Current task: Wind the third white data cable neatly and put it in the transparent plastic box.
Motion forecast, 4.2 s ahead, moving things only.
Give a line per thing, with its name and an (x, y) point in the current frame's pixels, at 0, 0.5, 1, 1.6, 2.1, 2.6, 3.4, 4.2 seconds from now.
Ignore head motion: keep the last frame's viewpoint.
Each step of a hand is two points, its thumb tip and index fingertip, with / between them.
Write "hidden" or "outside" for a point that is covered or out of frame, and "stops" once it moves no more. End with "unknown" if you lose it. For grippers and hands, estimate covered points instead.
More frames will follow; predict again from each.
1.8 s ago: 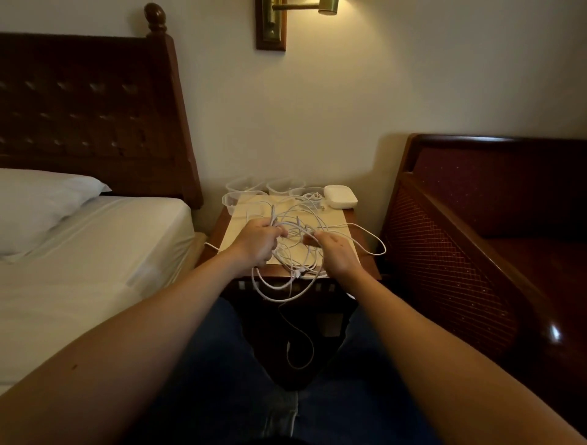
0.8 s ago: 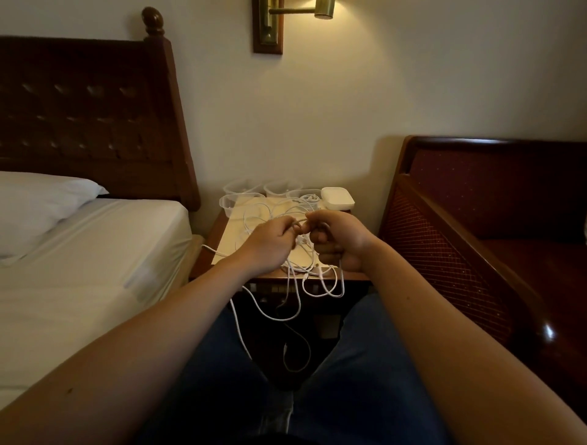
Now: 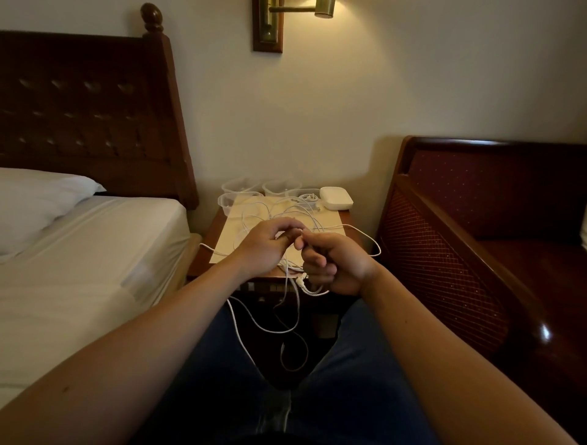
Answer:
white data cable: (292, 289) (290, 297) (298, 278) (301, 266) (307, 262) (307, 270) (311, 265) (313, 256)
left hand: (297, 232)/(309, 229) (296, 232)/(300, 234) (309, 258)/(314, 271) (304, 252)/(302, 257) (304, 261)/(314, 268) (303, 259)/(301, 258) (307, 276)/(308, 280) (302, 281)/(305, 288)
right hand: (303, 234)/(297, 248) (305, 232)/(286, 240) (325, 210)/(309, 208) (306, 237)/(298, 283) (327, 214)/(297, 218) (306, 245)/(300, 278) (305, 249)/(308, 268) (303, 241)/(297, 250)

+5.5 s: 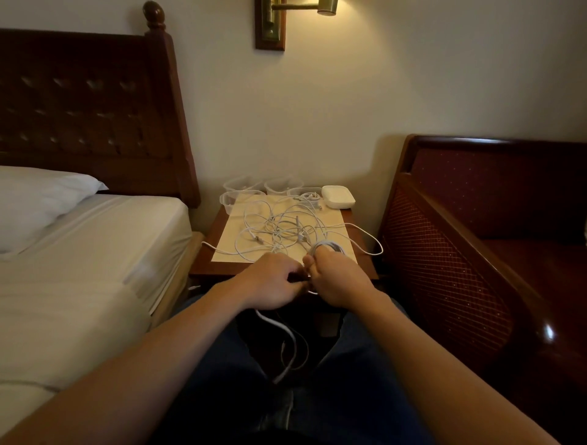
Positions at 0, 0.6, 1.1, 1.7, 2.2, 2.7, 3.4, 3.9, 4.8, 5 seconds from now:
white data cable: (319, 257) (317, 250) (318, 259) (309, 273) (303, 267) (285, 266) (294, 269) (297, 271) (292, 266) (293, 267)
left hand: (310, 282)/(306, 287) (303, 260)/(310, 264) (302, 274)/(297, 282) (296, 245)/(307, 255) (291, 243)/(296, 257) (273, 241)/(278, 251) (284, 246)/(290, 257) (290, 245)/(291, 258) (289, 243)/(286, 250) (294, 243)/(287, 249)
right hand: (307, 256)/(312, 267) (334, 216)/(298, 225) (304, 260)/(309, 278) (308, 243)/(301, 266) (300, 236)/(289, 257) (304, 268)/(287, 267) (298, 266)/(302, 261) (299, 265)/(298, 277) (305, 264)/(294, 267) (299, 259)/(293, 261)

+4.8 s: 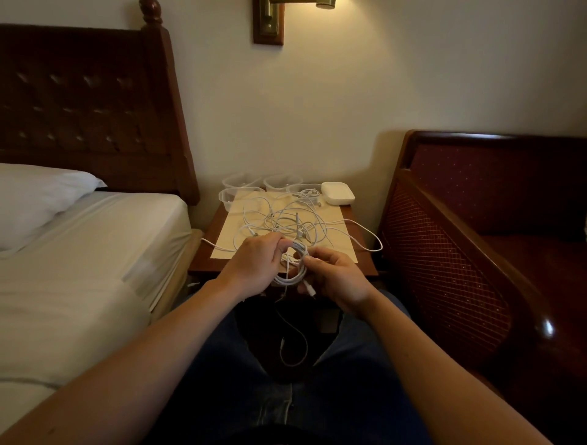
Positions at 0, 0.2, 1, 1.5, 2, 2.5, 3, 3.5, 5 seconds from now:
white data cable: (291, 262) (291, 263) (293, 261) (293, 251) (294, 250) (296, 258) (295, 261) (294, 259) (300, 264)
left hand: (287, 239)/(285, 246) (293, 240)/(286, 246) (284, 244)/(286, 251) (285, 230)/(283, 242) (282, 226)/(284, 239) (295, 234)/(298, 246) (275, 247)/(291, 249) (285, 255)/(296, 241) (283, 254)/(295, 253)
right hand: (304, 260)/(293, 263) (298, 255)/(292, 258) (299, 258)/(290, 251) (303, 251)/(289, 255) (304, 271)/(296, 268) (306, 245)/(296, 254) (309, 246)/(298, 256) (309, 246)/(297, 253) (313, 251)/(302, 258)

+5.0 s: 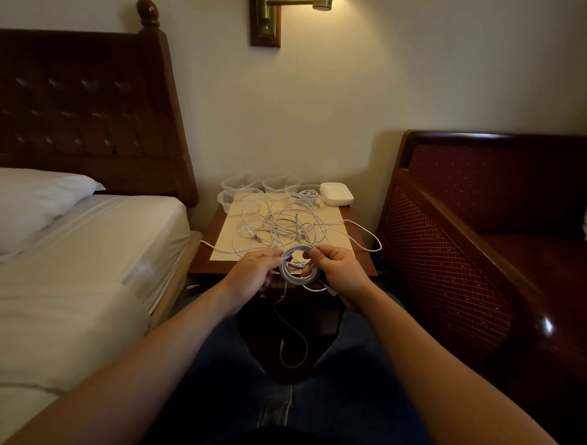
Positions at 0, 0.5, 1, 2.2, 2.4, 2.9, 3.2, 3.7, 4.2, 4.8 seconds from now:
white data cable: (299, 265) (294, 258) (293, 251) (251, 186) (244, 183) (239, 198) (238, 199) (237, 201) (236, 203) (235, 206)
left hand: (282, 255)/(294, 254) (275, 249)/(288, 254) (277, 247)/(285, 244) (224, 211)/(222, 209) (230, 215)/(222, 208) (240, 218)/(220, 211) stops
right hand: (312, 252)/(301, 259) (308, 251)/(300, 257) (306, 242)/(300, 248) (263, 182)/(258, 188) (252, 180)/(250, 187) (244, 189)/(248, 197) (249, 194)/(249, 196) (245, 195)/(249, 195) (243, 198)/(246, 197) (237, 197)/(245, 197)

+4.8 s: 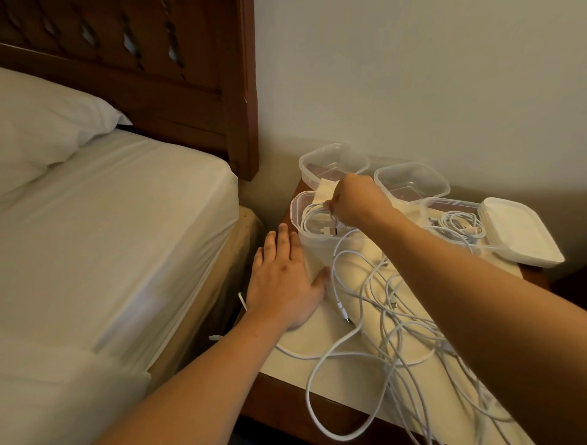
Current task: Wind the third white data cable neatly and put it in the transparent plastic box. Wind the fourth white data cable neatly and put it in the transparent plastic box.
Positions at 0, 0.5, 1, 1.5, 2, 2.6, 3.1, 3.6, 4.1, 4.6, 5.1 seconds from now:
white data cable: hidden hidden hidden (413, 317) (413, 317) (453, 319) (506, 311) outside (538, 142) (554, 94) outside
left hand: (329, 264)/(294, 226) (330, 264)/(294, 225) (330, 263)/(294, 226) (328, 264)/(294, 230) (306, 275)/(313, 264) (509, 388)/(502, 344) (426, 381)/(425, 364) (548, 337)/(526, 252) outside outside unknown
right hand: (326, 203)/(340, 202) (316, 227)/(329, 213) (323, 228)/(321, 209) (382, 173)/(374, 188) (508, 277)/(485, 287) (523, 366)/(511, 347) outside outside outside outside/(562, 343) (583, 259)/(561, 246)

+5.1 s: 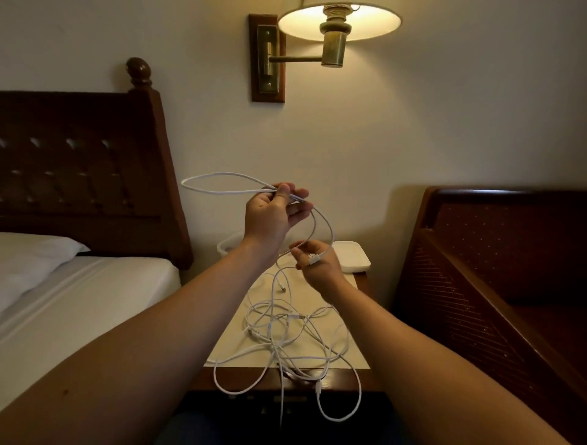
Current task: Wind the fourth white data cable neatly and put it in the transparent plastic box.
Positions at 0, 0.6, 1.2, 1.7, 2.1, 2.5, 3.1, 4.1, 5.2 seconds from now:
white data cable: (280, 195) (265, 216) (269, 258) (289, 343) (304, 409) (299, 407) (321, 421) (332, 437) (352, 392)
left hand: (283, 189)/(293, 190) (261, 214)/(272, 214) (252, 240)/(264, 240) (273, 314)/(289, 331) (291, 357)/(282, 418) (316, 404)/(324, 407) (329, 416)/(343, 435) (326, 407)/(338, 422) (350, 440)/outside
right hand: (294, 250)/(290, 248) (318, 198)/(307, 195) (311, 258)/(300, 263) (316, 358)/(306, 365) (336, 383)/(330, 403) (332, 388)/(332, 423) (342, 372)/(318, 363) (338, 413)/outside (387, 358)/(339, 359)

